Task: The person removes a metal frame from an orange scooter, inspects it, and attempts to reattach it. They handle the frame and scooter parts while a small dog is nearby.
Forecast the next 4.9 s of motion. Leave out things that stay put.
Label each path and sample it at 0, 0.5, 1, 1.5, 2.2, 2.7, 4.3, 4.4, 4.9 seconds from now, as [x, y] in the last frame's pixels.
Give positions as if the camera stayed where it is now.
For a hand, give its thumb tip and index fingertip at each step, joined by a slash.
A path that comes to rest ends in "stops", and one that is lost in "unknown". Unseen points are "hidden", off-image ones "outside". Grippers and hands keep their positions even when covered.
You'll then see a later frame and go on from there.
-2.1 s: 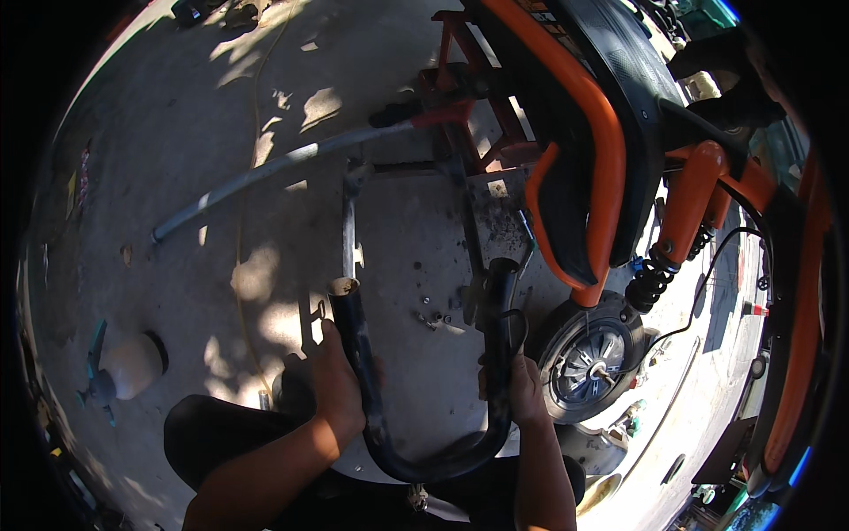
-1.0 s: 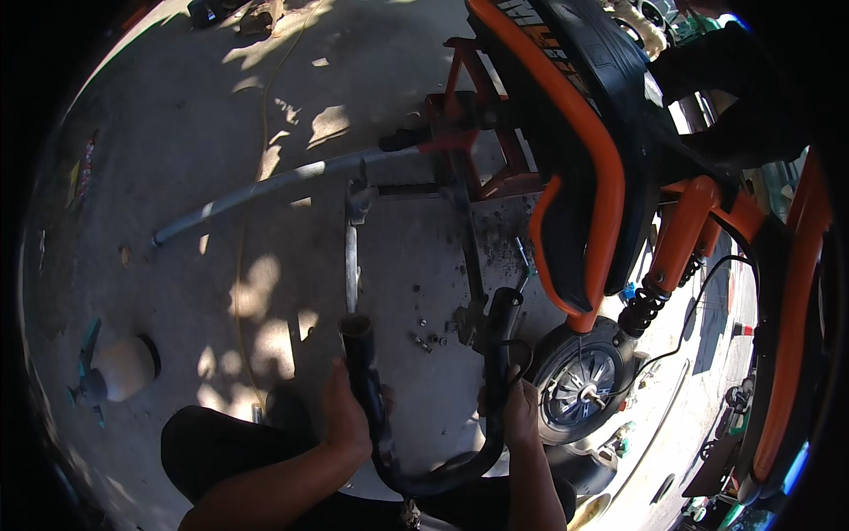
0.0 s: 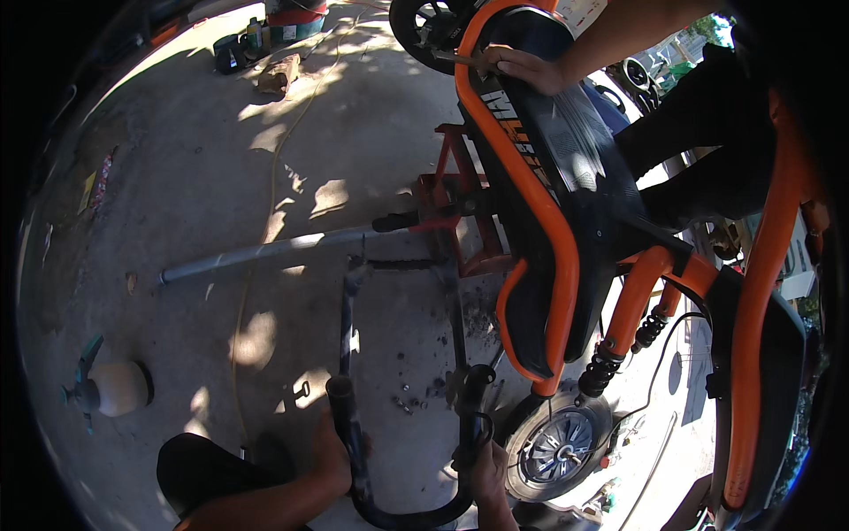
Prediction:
black U-shaped metal frame: [349, 425] [351, 424] [349, 422] [350, 420] [346, 420] [347, 423] [513, 465] [520, 464] [536, 453]
left hand: [321, 403]/[352, 420] [324, 406]/[353, 423] [323, 407]/[352, 427] [325, 402]/[354, 423] [323, 404]/[355, 426] [322, 403]/[355, 423] [502, 407]/[503, 426] [509, 411]/[507, 429] [520, 410]/[519, 425]
right hand: [490, 431]/[461, 452] [490, 433]/[462, 452] [489, 430]/[462, 449] [490, 428]/[463, 442] [489, 428]/[462, 443] [491, 428]/[462, 442] [563, 501]/[554, 478] [551, 499]/[548, 482] [572, 480]/[575, 460]

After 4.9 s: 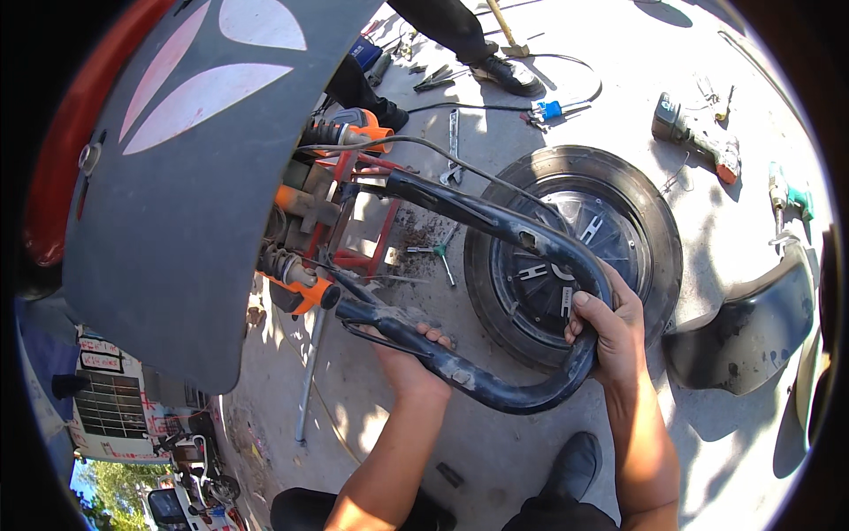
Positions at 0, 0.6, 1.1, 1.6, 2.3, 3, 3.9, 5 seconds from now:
black U-shaped metal frame: [409, 340] [410, 331] [449, 359] [472, 365] [466, 361] [532, 364] [452, 339] [405, 317]
left hand: [359, 323]/[409, 325] [362, 317]/[403, 316] [357, 312]/[402, 310] [357, 313]/[401, 308] [358, 315]/[399, 307] [361, 303]/[397, 298] [357, 310]/[380, 296] [322, 264]/[344, 251]
right hand: [578, 296]/[577, 259] [575, 276]/[572, 245] [575, 271]/[572, 235] [575, 265]/[570, 227] [578, 267]/[569, 227] [583, 245]/[569, 209] [584, 249]/[568, 213] [571, 247]/[580, 217]

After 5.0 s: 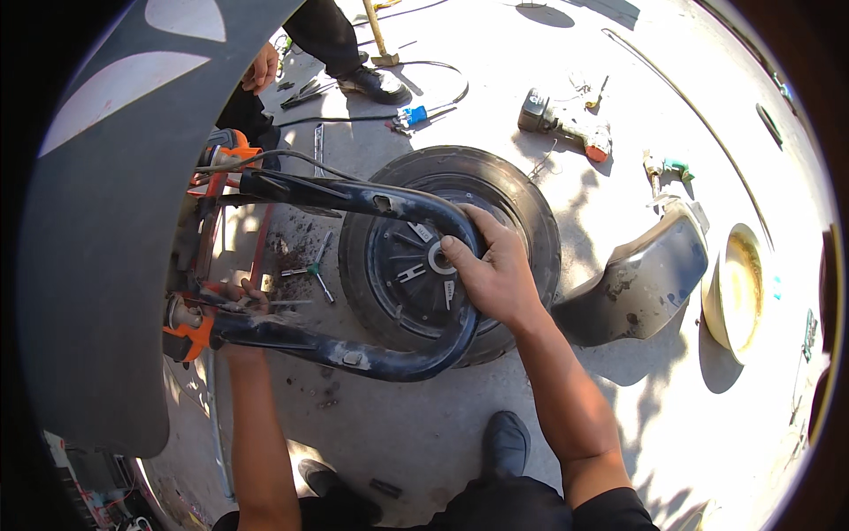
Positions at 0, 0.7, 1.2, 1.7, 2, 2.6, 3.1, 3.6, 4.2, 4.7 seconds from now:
black U-shaped metal frame: [295, 341] [299, 334] [280, 341] [281, 340] [281, 344] [327, 353] [346, 362] [337, 369] [314, 339] [304, 331]
scooter wheel with hub motor: [443, 258] [443, 258] [450, 259] [447, 224] [450, 170] [442, 155] stops
left hand: [203, 300]/[222, 283] [303, 326]/[318, 332] [302, 330]/[305, 339] [304, 334]/[307, 339] [307, 343]/[308, 345] [353, 354]/[352, 363] [290, 378]/[329, 369] [259, 332]/[286, 324] [234, 309]/[250, 299] [224, 303]/[241, 298]
right hand: [448, 240]/[454, 211] [451, 238]/[460, 211] [472, 352]/[489, 340] [500, 268]/[507, 261] [502, 207]/[506, 204] [506, 255]/[501, 267] [461, 307]/[464, 297] [463, 320]/[472, 292] [459, 258]/[462, 236] [445, 249]/[446, 228]

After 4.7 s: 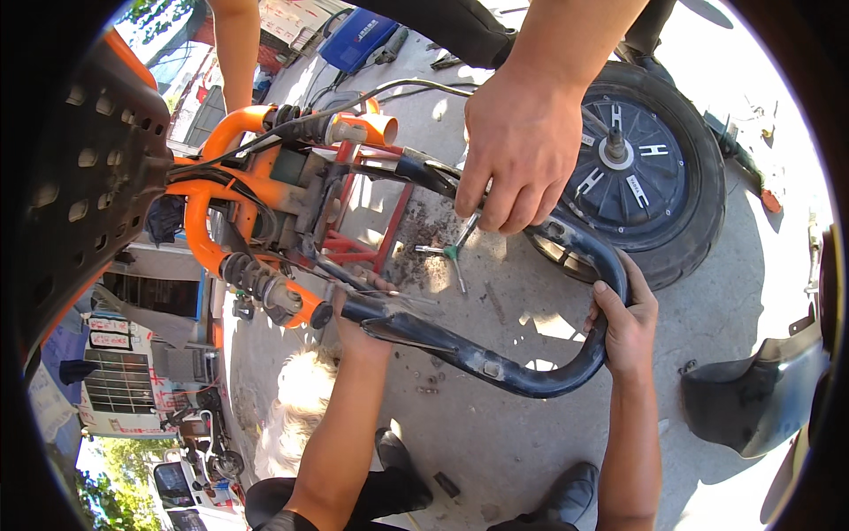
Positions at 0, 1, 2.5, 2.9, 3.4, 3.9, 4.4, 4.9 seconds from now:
black U-shaped metal frame: [417, 332] [416, 331] [437, 307] [438, 313] [434, 313] [435, 313] [440, 314] [463, 310]
left hand: [340, 275]/[360, 273] [340, 275]/[358, 271] [358, 269]/[372, 261] [360, 271]/[376, 264] [358, 272]/[375, 266] [357, 273]/[374, 267] [363, 274]/[377, 266] [372, 270]/[383, 263]
right hand: [598, 283]/[604, 253] [595, 282]/[604, 252] [601, 293]/[634, 256] stops

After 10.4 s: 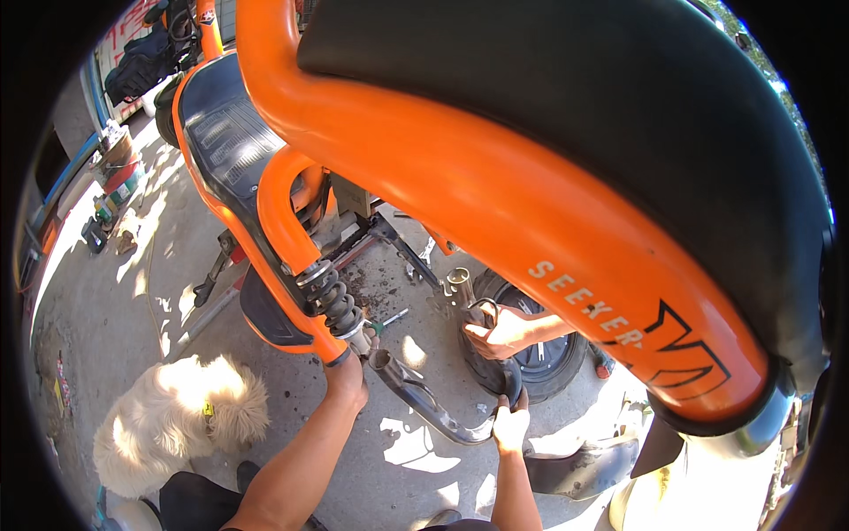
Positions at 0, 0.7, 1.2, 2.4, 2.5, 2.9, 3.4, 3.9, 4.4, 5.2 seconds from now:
black U-shaped metal frame: [409, 390] [409, 387] [374, 377] [371, 379] [371, 363] [371, 380] [374, 380] [373, 381] [397, 377] [421, 413]
left hand: [342, 325]/[350, 321] [349, 323]/[355, 319] [328, 310]/[339, 310] [318, 315]/[322, 314] [320, 313]/[323, 312] [316, 316]/[320, 316] [321, 316]/[325, 316] [320, 317]/[325, 315] [335, 327]/[345, 333] [368, 359]/[361, 349]
right hand: [503, 398]/[515, 384] [506, 394]/[517, 381] [487, 402]/[492, 399] [474, 412]/[471, 417] [485, 402]/[479, 406] [472, 412]/[467, 418] [477, 410]/[472, 415] [477, 410]/[470, 411] [483, 413]/[479, 417] [506, 433]/[505, 439]

